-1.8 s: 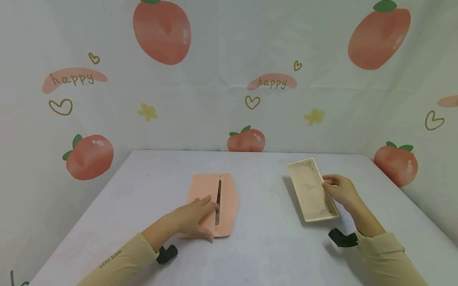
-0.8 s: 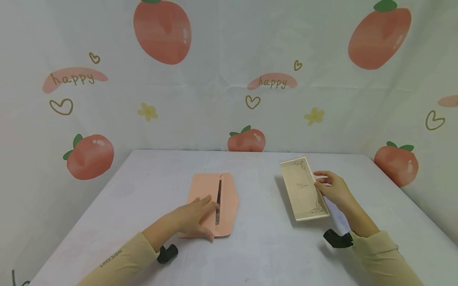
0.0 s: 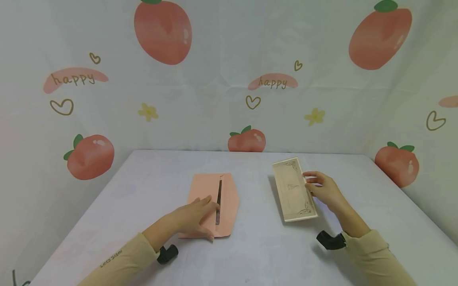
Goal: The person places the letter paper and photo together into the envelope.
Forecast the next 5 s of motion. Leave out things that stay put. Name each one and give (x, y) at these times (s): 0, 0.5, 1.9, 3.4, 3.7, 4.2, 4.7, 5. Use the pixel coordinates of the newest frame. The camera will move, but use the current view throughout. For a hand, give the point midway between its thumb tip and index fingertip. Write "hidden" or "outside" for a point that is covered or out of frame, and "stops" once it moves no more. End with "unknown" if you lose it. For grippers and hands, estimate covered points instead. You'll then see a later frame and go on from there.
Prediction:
cream decorated letter paper with photo: (294, 189) (288, 190) (271, 192) (258, 195) (256, 195) (253, 196) (249, 198) (246, 199)
right hand: (304, 180) (297, 181) (279, 182) (265, 184) (264, 185) (260, 186) (256, 187) (253, 188)

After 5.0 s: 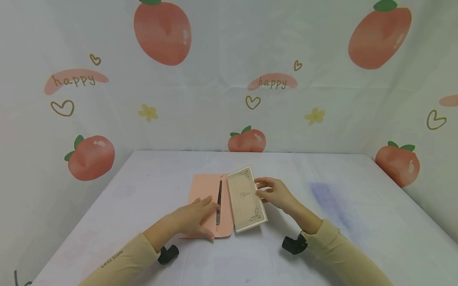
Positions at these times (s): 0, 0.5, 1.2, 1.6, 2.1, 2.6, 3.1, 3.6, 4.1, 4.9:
cream decorated letter paper with photo: (246, 199) (242, 200) (238, 200) (237, 201) (235, 201) (234, 202) (231, 202) (229, 203) stops
right hand: (254, 187) (250, 190) (247, 190) (245, 190) (243, 191) (241, 193) (240, 193) (237, 195) (234, 196) (231, 198)

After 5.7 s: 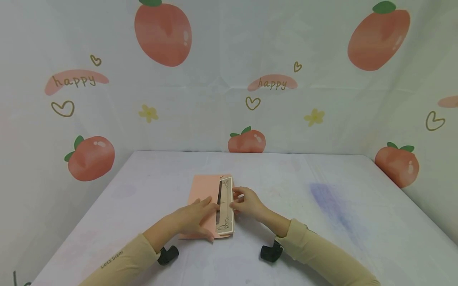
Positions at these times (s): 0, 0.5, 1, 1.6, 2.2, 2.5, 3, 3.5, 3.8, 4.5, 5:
right hand: (228, 199) (228, 199) (227, 198) (226, 197) (225, 197) (224, 198) (223, 198) (221, 199) stops

